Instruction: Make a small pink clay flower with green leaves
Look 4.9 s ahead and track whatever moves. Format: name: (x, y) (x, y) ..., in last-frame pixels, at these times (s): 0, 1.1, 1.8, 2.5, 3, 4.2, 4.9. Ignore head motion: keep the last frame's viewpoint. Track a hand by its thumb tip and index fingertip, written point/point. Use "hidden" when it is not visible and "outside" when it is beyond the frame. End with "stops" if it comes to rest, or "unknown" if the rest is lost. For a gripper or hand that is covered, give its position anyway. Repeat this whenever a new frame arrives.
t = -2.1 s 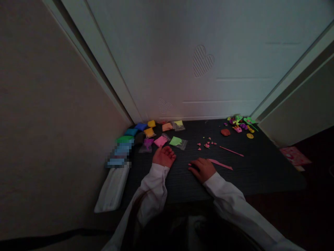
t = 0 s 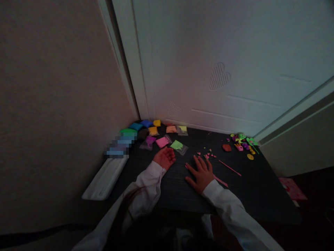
right hand: (186, 182)/(186, 167) (186, 181)/(186, 167) (185, 182)/(184, 167) (185, 180)/(185, 165) (183, 183)/(183, 166) (188, 174)/(189, 159) (190, 163)/(190, 164)

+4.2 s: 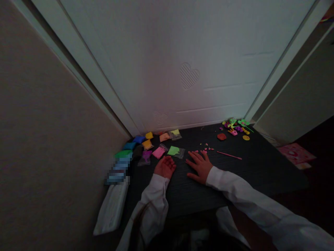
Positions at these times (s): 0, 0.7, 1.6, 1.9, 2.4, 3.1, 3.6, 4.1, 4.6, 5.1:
thin pink clay roll: hidden (187, 164) (186, 172) (186, 170) (187, 167) (187, 167) hidden hidden hidden (185, 164)
right hand: (189, 174)/(187, 160) (189, 164)/(190, 164) (188, 185)/(186, 169) (187, 188)/(184, 172) (189, 180)/(186, 166) (189, 180)/(186, 166) (188, 182)/(184, 167) (188, 186)/(183, 169) (189, 183)/(184, 167) (189, 178)/(185, 164)

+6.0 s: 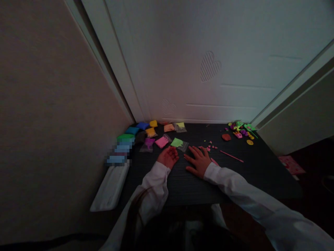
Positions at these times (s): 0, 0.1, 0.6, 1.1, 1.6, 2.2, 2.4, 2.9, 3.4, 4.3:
right hand: (186, 172)/(184, 158) (186, 173)/(183, 159) (185, 170)/(182, 158) (189, 164)/(187, 155) (188, 161)/(188, 160) (192, 168)/(191, 167) (187, 178)/(185, 164) (189, 175)/(188, 161) (187, 179)/(186, 162) (187, 180)/(186, 163)

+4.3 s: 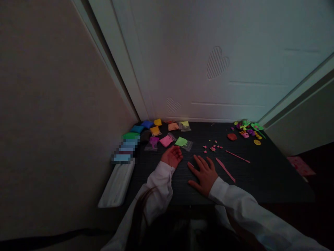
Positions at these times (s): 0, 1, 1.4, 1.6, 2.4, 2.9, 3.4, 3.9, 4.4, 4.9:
pink plastic clay knife: (226, 169) (226, 169) (226, 169) (226, 169) (225, 164) (204, 164) (202, 164) (202, 164) (202, 163) (199, 162)
left hand: (174, 147)/(178, 147) (174, 147)/(178, 147) (174, 147)/(178, 147) (184, 155)/(183, 152) (188, 164)/(188, 161) (191, 163)/(192, 162) (189, 163)/(190, 162) (189, 162)/(190, 162) (188, 164)/(193, 158) (188, 162)/(191, 156)
right hand: (192, 179)/(190, 162) (192, 179)/(189, 163) (201, 170)/(204, 153) (218, 169)/(221, 159) (219, 163)/(215, 161) (200, 168)/(196, 161) (199, 170)/(195, 162) (199, 169)/(195, 162) (199, 169)/(195, 163) (197, 167)/(194, 161)

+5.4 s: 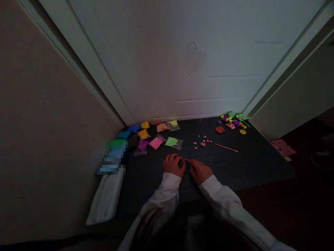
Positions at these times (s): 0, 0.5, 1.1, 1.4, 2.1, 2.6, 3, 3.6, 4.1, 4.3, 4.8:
pink plastic clay knife: (189, 162) (188, 161) (189, 161) (190, 163) (191, 161) (191, 161) (191, 161) (191, 160) (211, 161) (215, 159) (218, 162)
left hand: (184, 163)/(183, 160) (182, 162)/(182, 161) (182, 159)/(181, 155) (183, 160)/(184, 157) (175, 155)/(173, 151) (161, 151)/(165, 158) (167, 153)/(168, 152) (170, 154)/(169, 150) (170, 153)/(169, 155) (174, 155)/(172, 153) (186, 165)/(186, 158)
right hand: (192, 167)/(189, 163) (190, 165)/(188, 160) (192, 167)/(187, 161) (192, 167)/(186, 163) (193, 164)/(189, 159) (194, 164)/(190, 159) (194, 164)/(189, 159) (194, 164)/(190, 159) (212, 160)/(212, 160) (217, 159)/(217, 158) (190, 170)/(188, 159)

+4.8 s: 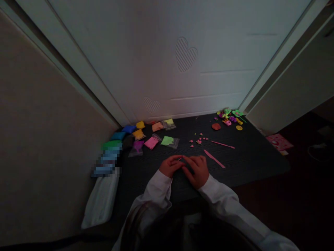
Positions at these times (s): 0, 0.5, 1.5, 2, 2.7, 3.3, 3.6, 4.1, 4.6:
tiny pink clay piece: hidden (182, 161) hidden hidden hidden hidden hidden (189, 159) (188, 157)
left hand: (182, 164)/(182, 156) (183, 164)/(181, 151) (159, 153)/(164, 149) stops
right hand: (186, 169)/(183, 158) (187, 167)/(182, 162) (189, 157)/(188, 155) (190, 158)/(187, 156) (191, 166)/(188, 158) (190, 165)/(189, 157) (190, 166)/(187, 158) (194, 163)/(191, 155) (192, 166)/(189, 158)

